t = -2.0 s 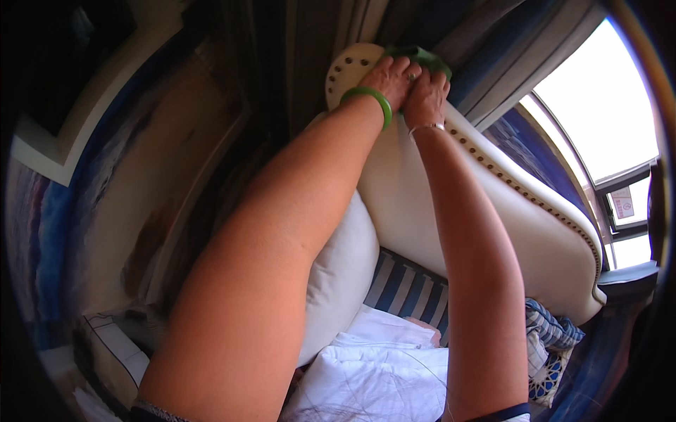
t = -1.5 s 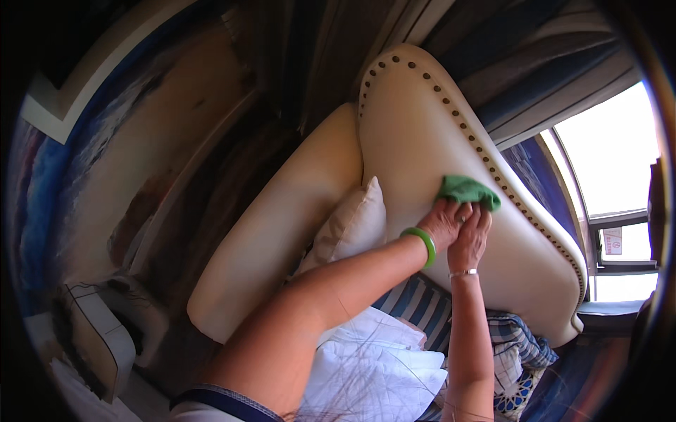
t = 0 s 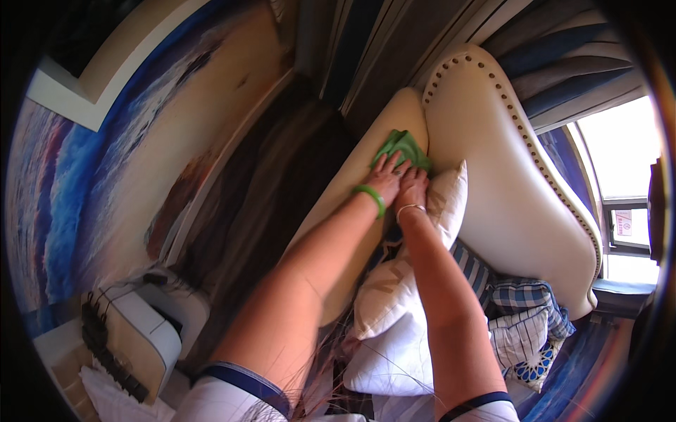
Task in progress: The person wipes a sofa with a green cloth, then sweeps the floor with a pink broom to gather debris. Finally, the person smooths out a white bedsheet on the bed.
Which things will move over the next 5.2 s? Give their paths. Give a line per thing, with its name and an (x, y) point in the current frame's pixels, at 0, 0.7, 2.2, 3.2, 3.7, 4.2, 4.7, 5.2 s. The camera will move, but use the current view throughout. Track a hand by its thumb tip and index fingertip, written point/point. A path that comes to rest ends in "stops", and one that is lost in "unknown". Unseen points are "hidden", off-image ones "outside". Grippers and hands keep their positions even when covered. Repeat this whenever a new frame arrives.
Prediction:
green cloth: (401, 152) (334, 213) (363, 137) (443, 331) (443, 335) (439, 340) (389, 347) (400, 322)
white cushion with thin plaid lines: (519, 335) (519, 335) (507, 340) (573, 346) (539, 270) (498, 262) (510, 271) (510, 271)
folded white quilt: (396, 359) (396, 359) (396, 359) (396, 359) (396, 359) (396, 359) (388, 327) (405, 326)
left hand: (394, 183)/(407, 167) (327, 247)/(338, 221) (360, 155)/(366, 144) (428, 346)/(440, 343) (425, 352)/(437, 348) (421, 356)/(432, 353) (372, 361)/(378, 358) (388, 328)/(394, 317)
right hand: (400, 184)/(408, 167) (335, 235)/(339, 215) (522, 339)/(540, 320) (585, 356)/(593, 351) (520, 240)/(521, 233) (517, 248)/(530, 235) (437, 375)/(440, 373) (417, 376)/(421, 373)

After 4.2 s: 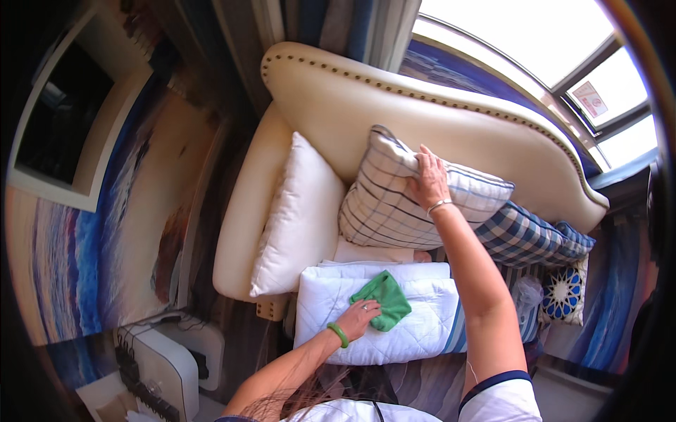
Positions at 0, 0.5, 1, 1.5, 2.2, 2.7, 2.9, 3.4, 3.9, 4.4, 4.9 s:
green cloth: (382, 300) (332, 317) (330, 290) (334, 340) outside outside outside outside outside outside outside
white cushion with thin plaid lines: (412, 200) (434, 204) stops
folded white quilt: (376, 313) (373, 307) (375, 305) (386, 326) (413, 344) stops
left hand: (367, 319)/(379, 314) (316, 332)/(322, 328) (317, 296)/(320, 286) (352, 337)/(347, 330) outside outside outside outside outside outside outside
right hand: (414, 176)/(417, 156) (422, 339)/(436, 337) (396, 345)/(405, 342) (334, 420)/(341, 417) outside outside outside outside outside outside outside

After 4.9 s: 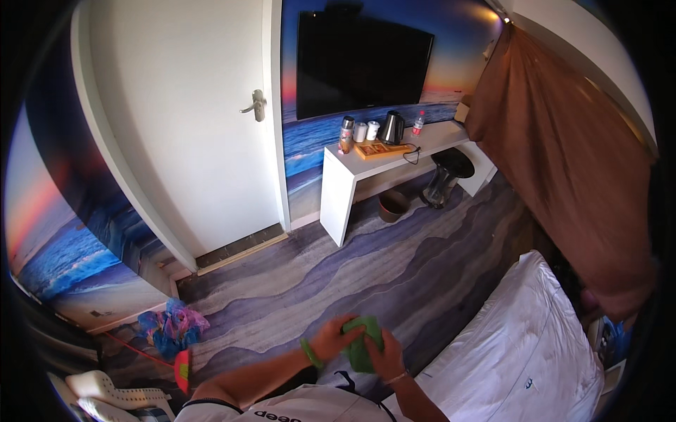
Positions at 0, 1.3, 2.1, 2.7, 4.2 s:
green cloth: (363, 342) (361, 160) hidden hidden hidden
left hand: (360, 331)/(360, 321) (321, 248)/(318, 250) (238, 295)/(238, 302) (188, 346)/(198, 353) (90, 376)/(89, 377)
right hand: (367, 339)/(374, 334) (357, 176)/(356, 168) (275, 230)/(273, 231) (192, 279)/(193, 278) (141, 341)/(144, 341)

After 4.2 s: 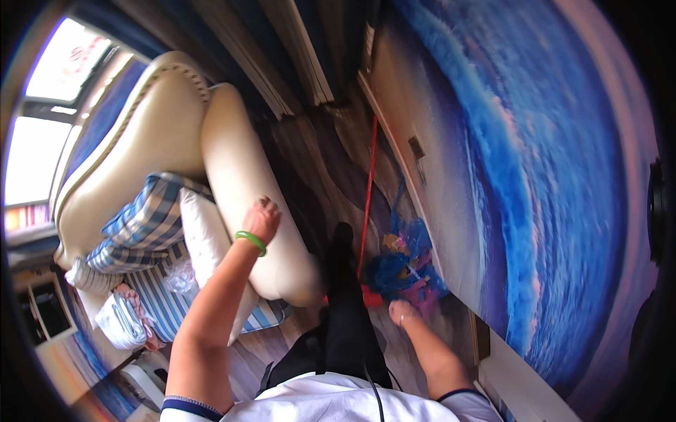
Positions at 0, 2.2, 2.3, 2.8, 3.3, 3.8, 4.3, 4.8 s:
pink broom: (359, 283) (410, 310) (420, 307) (379, 294) (376, 296) (402, 302) (398, 322) (411, 346)
dark blue plastic bag: hidden hidden hidden hidden (347, 201) (344, 227) stops
left hand: (280, 217)/(276, 210) (282, 201)/(283, 194) (294, 224)/(295, 219) (305, 345)/(309, 340) (330, 364)/(332, 358) (345, 388)/(345, 384) (355, 405)/(355, 400) (367, 402)/(368, 397)
right hand: (392, 309)/(392, 309) (399, 408)/(404, 409) (403, 401)/(411, 401) (364, 327)/(364, 335) (376, 335)/(379, 331) (413, 364)/(417, 361) (407, 362)/(405, 366) (412, 388)/(411, 394)

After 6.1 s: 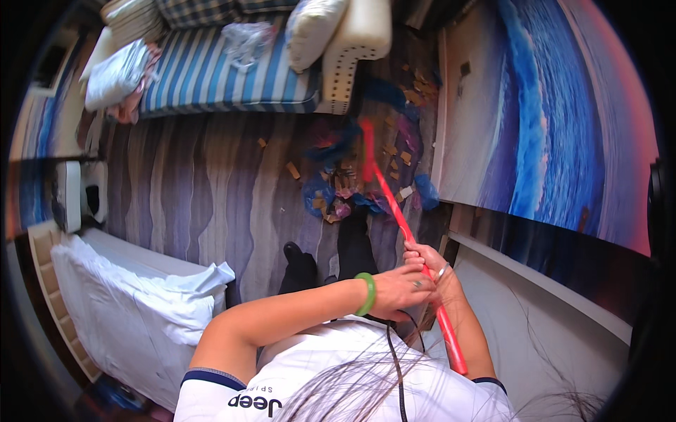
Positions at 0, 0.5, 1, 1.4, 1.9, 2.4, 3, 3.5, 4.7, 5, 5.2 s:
pink broom: (397, 211) (240, 253) (277, 235) (186, 259) (166, 271) (164, 250) (146, 238) (96, 229) (152, 283) (135, 299) (157, 298)
blue plastic bag: (334, 146) (316, 158) (316, 158) (190, 179) (157, 199) (146, 207) (109, 212) (89, 207) (128, 190) stops
light blue plastic bag: (318, 196) (242, 228) (209, 244) (243, 224) (243, 224) (243, 224) (243, 224) (243, 224) (243, 224) (223, 251) (226, 252)
crumpled blue plastic bag: (365, 202) (302, 222) (254, 236) (190, 273) stops
pink plastic bag: (320, 137) (320, 137) (320, 137) (217, 159) (195, 173) (195, 173) (130, 183) (89, 185) (129, 159) stops
translucent pink plastic bag: (340, 209) (278, 230) (252, 225) (269, 191) (269, 191) (269, 191) (269, 191) (269, 191) (269, 191) (210, 224) (203, 228)
left hand: (405, 315)/(438, 294) (251, 340)/(233, 339) (248, 310)/(238, 312) (175, 337)/(168, 343) (172, 348)/(164, 353) (150, 305)/(149, 311) (121, 283)/(122, 288) (95, 278)/(96, 283) (147, 342)/(143, 346) (138, 360)/(136, 366) (151, 356)/(151, 362)
right hand: (406, 241)/(410, 248) (253, 249)/(258, 252) (299, 224)/(301, 227) (206, 251)/(210, 255) (187, 265)/(192, 270) (183, 239)/(185, 241) (174, 233)/(174, 235) (111, 234)/(113, 236) (171, 274)/(172, 277) (146, 288)/(150, 292) (169, 283)/(172, 287)

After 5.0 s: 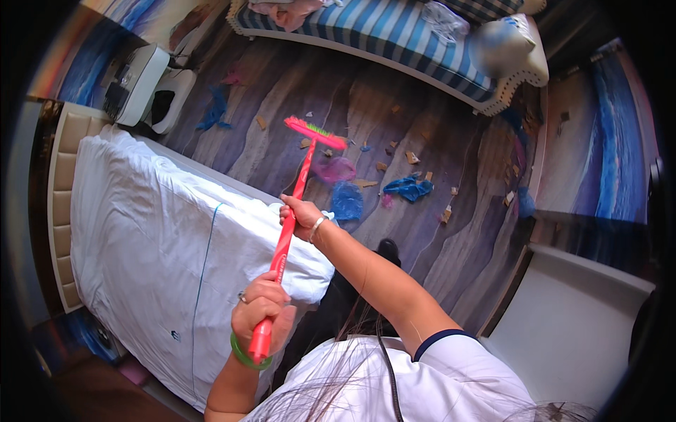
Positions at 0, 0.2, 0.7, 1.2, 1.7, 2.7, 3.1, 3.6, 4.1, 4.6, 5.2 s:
pink broom: (299, 190) (344, 200) (437, 273) (473, 286) (433, 332) (499, 308) (568, 216) (574, 240) (581, 176) (589, 138) (588, 154)
crumpled blue plastic bag: (409, 188) (409, 188) (445, 279) (442, 267) (401, 284) (381, 309) stops
small blue plastic bag: (525, 202) (525, 202) (525, 202) (525, 202) (525, 202) (525, 202) (525, 202) (505, 257) hidden hidden hidden
dark blue plastic bag: (513, 120) (513, 120) (513, 120) (513, 120) (513, 120) (513, 120) (513, 120) (513, 120) (513, 120) (539, 116) (557, 119)
translucent pink plastic bag: (334, 169) (319, 172) stops
left hand: (291, 302)/(280, 315) (322, 295)/(318, 308) (420, 360)/(414, 372) (482, 355)/(478, 363) (458, 392)/(444, 400) (519, 369)/(517, 375) (579, 275)/(579, 277) (596, 285)/(597, 289) (606, 220)/(608, 222) (615, 173)/(616, 174) (624, 196)/(625, 196)
right hand: (284, 195)/(288, 203) (325, 199)/(329, 206) (393, 257)/(397, 263) (436, 272)/(438, 277) (420, 303)/(428, 307) (459, 298)/(463, 300) (539, 213)/(541, 218) (540, 238)/(543, 243) (553, 182)/(555, 186) (567, 143)/(569, 148) (569, 168)/(574, 173)

